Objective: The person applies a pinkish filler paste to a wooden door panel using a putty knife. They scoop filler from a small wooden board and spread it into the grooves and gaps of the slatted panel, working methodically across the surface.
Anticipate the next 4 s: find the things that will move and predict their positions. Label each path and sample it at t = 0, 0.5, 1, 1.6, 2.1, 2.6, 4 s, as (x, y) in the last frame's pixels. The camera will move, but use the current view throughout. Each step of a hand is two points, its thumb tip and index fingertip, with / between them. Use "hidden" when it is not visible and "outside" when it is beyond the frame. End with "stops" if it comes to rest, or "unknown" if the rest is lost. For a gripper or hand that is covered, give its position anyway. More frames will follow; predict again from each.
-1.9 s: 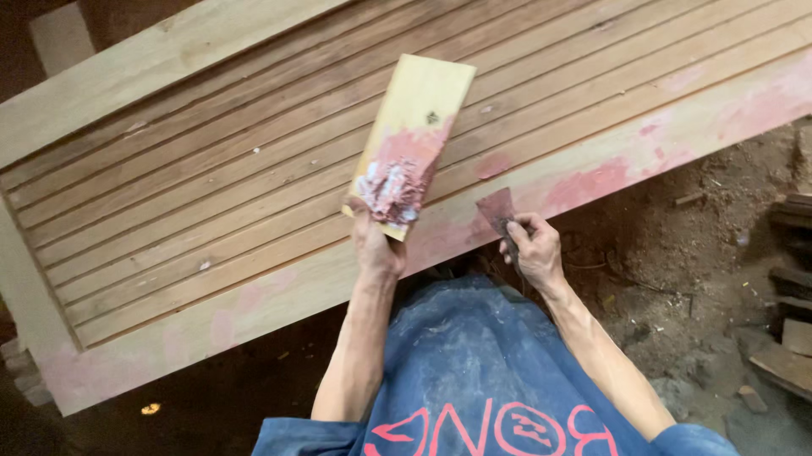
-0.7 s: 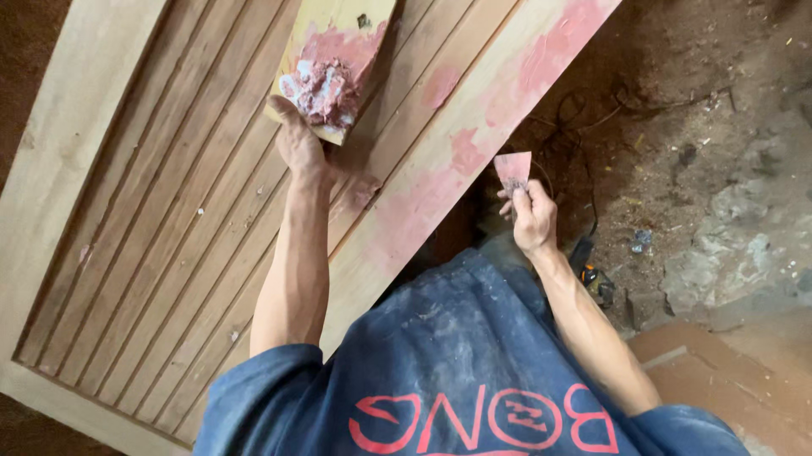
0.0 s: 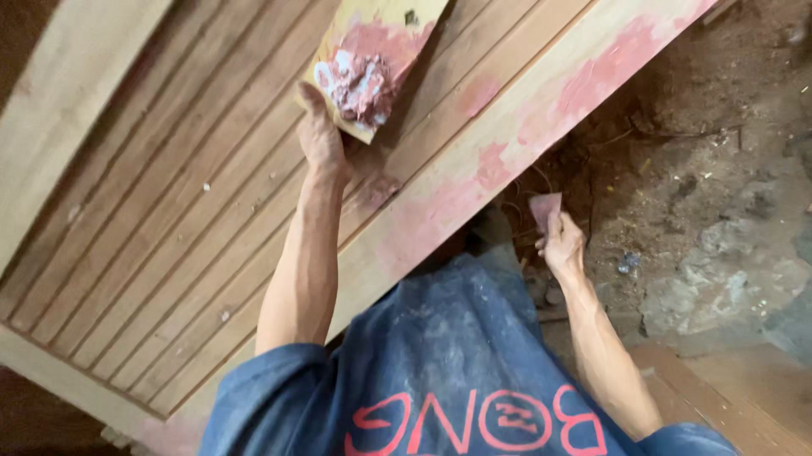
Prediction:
small yellow wooden board with pink filler: (376, 56) (366, 68) (339, 128) (247, 234) (249, 296) (248, 288) (249, 287)
putty knife with dark handle: (548, 219) (554, 168) (393, 169) (293, 200) (296, 222) (298, 221) (285, 201)
left hand: (304, 87)/(338, 90) (303, 115)/(335, 96) (283, 160)/(328, 152) (230, 284)/(265, 248) (257, 349)/(270, 304) (258, 338)/(276, 296) (261, 337)/(279, 298)
right hand: (553, 211)/(546, 212) (549, 172)/(550, 145) (418, 180)/(392, 167) (310, 204)/(297, 201) (287, 218)/(290, 213) (288, 217)/(288, 212) (303, 219)/(304, 211)

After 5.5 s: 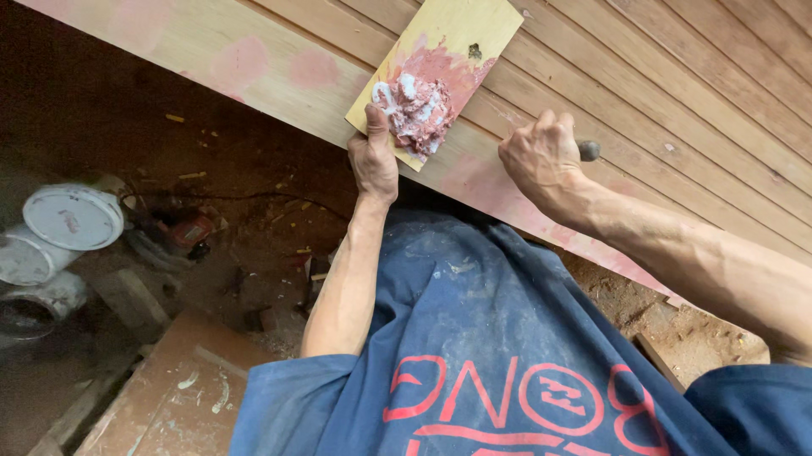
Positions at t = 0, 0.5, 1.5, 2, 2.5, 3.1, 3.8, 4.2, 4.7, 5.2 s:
small yellow wooden board with pink filler: (435, 73) (441, 66) (450, 78) (484, 69) (603, 85) (614, 83) (337, 46) outside outside outside
putty knife with dark handle: (552, 148) (597, 143) (612, 156) (583, 172) (569, 257) (579, 231) (463, 120) (404, 2) outside outside
left hand: (372, 110)/(400, 118) (373, 110)/(391, 100) (365, 112)/(390, 98) (378, 86)/(408, 80) (517, 79)/(509, 92) (523, 78)/(529, 95) (242, 99)/(279, 75) (116, 19)/outside outside outside
right hand: (523, 154)/(535, 155) (612, 147)/(615, 151) (597, 162)/(591, 157) (580, 186)/(582, 169) (575, 248)/(566, 240) (586, 225)/(579, 214) (460, 143)/(462, 111) (423, 25)/(401, 2) outside outside

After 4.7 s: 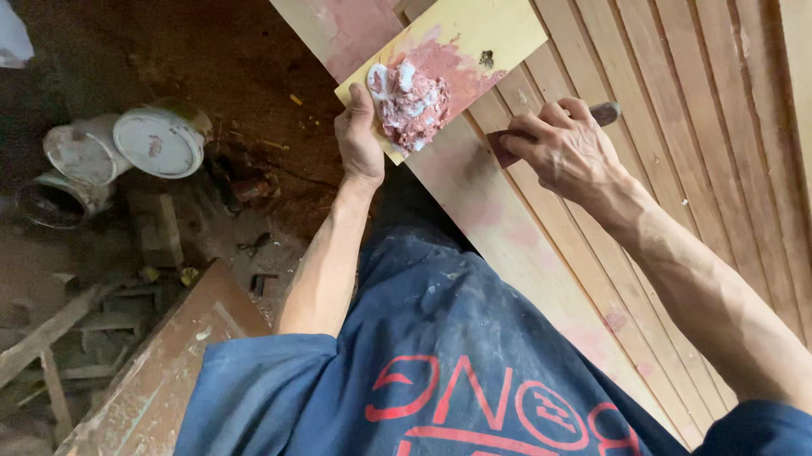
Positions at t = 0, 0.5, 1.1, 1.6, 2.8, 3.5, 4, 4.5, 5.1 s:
small yellow wooden board with pink filler: (441, 66) (454, 54) (455, 51) (456, 52) (711, 190) (746, 173) (739, 190) stops
putty knife with dark handle: (533, 138) (535, 126) (540, 130) (573, 164) (654, 205) (687, 240) (708, 192) (715, 223) (715, 223)
left hand: (352, 88)/(381, 72) (353, 86)/(388, 76) (350, 84)/(386, 74) (347, 85)/(378, 68) (589, 91)/(592, 112) (577, 76)/(558, 116) outside outside (448, 73)/(455, 79)
right hand: (532, 151)/(506, 143) (512, 144)/(494, 139) (514, 148)/(497, 142) (531, 150)/(531, 131) (616, 201)/(645, 187) (655, 228)/(668, 223) (698, 205)/(724, 202) (582, 177)/(599, 159) (478, 42)/(461, 56)

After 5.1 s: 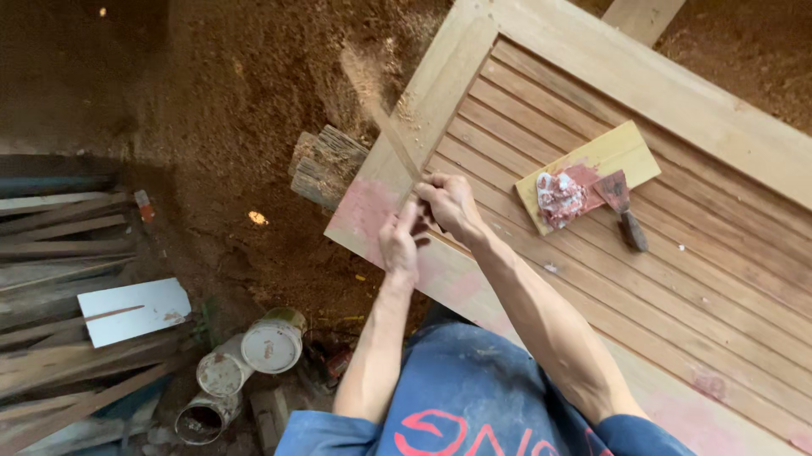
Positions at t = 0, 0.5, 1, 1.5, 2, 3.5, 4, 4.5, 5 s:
long thin wood strip: (396, 146) (444, 172) (448, 145) (442, 100) (437, 65) hidden hidden hidden hidden
small wood splinter: hidden hidden hidden hidden hidden (520, 255) (538, 260) (556, 293) (587, 237)
left hand: (412, 206)/(420, 210) (443, 170)/(450, 172) (442, 145)/(442, 148) (426, 74)/(423, 62) (464, 131)/(457, 137) (500, 221)/(495, 217) (372, 79)/(384, 82) (549, 298)/(549, 297) (527, 267)/(511, 249)
right hand: (419, 184)/(415, 195) (452, 160)/(450, 157) (463, 135)/(462, 126) outside outside (532, 268)/(532, 262) (543, 269)/(537, 259) (564, 284)/(563, 278) (587, 246)/(588, 238)

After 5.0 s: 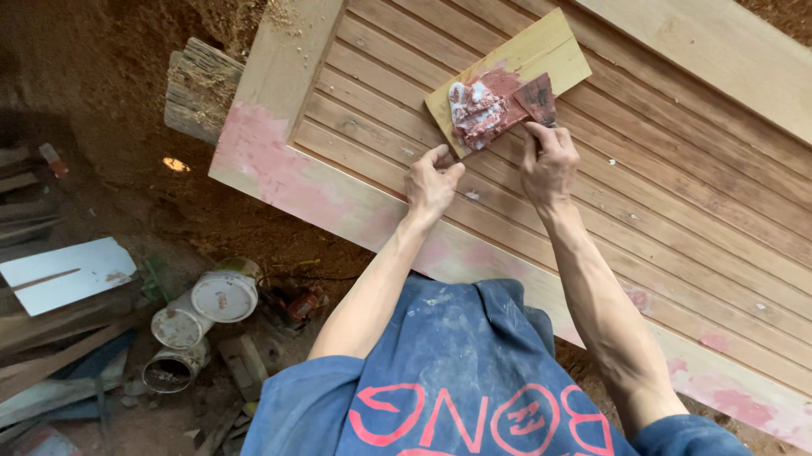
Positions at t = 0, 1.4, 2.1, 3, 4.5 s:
small wood splinter: (528, 120) (425, 200) (418, 199) (426, 197) outside
left hand: (462, 164)/(444, 145) (308, 167)/(307, 171) (310, 168)/(309, 171) (313, 164)/(311, 166) (463, 59)/(458, 73)
right hand: (527, 131)/(528, 122) (432, 201)/(434, 200) (424, 203)/(429, 206) (436, 201)/(443, 207) outside

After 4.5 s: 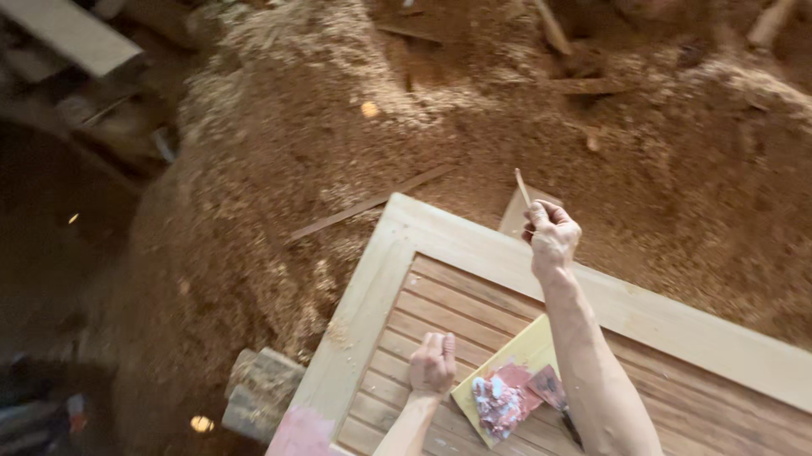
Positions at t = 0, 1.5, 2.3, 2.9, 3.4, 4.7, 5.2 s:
putty knife with dark handle: (560, 404) (519, 455) outside outside outside (434, 438) (469, 424)
left hand: (449, 335)/(445, 343) (378, 381)/(379, 366) (357, 409)/(355, 406) (356, 407)/(356, 405) (358, 406)/(356, 403) (358, 407)/(356, 403) (364, 422)/(361, 428)
right hand: (536, 203)/(534, 202) outside/(515, 440) outside/(424, 453) outside/(420, 450) (416, 447)/outside outside/(429, 442) (478, 447)/(461, 433)

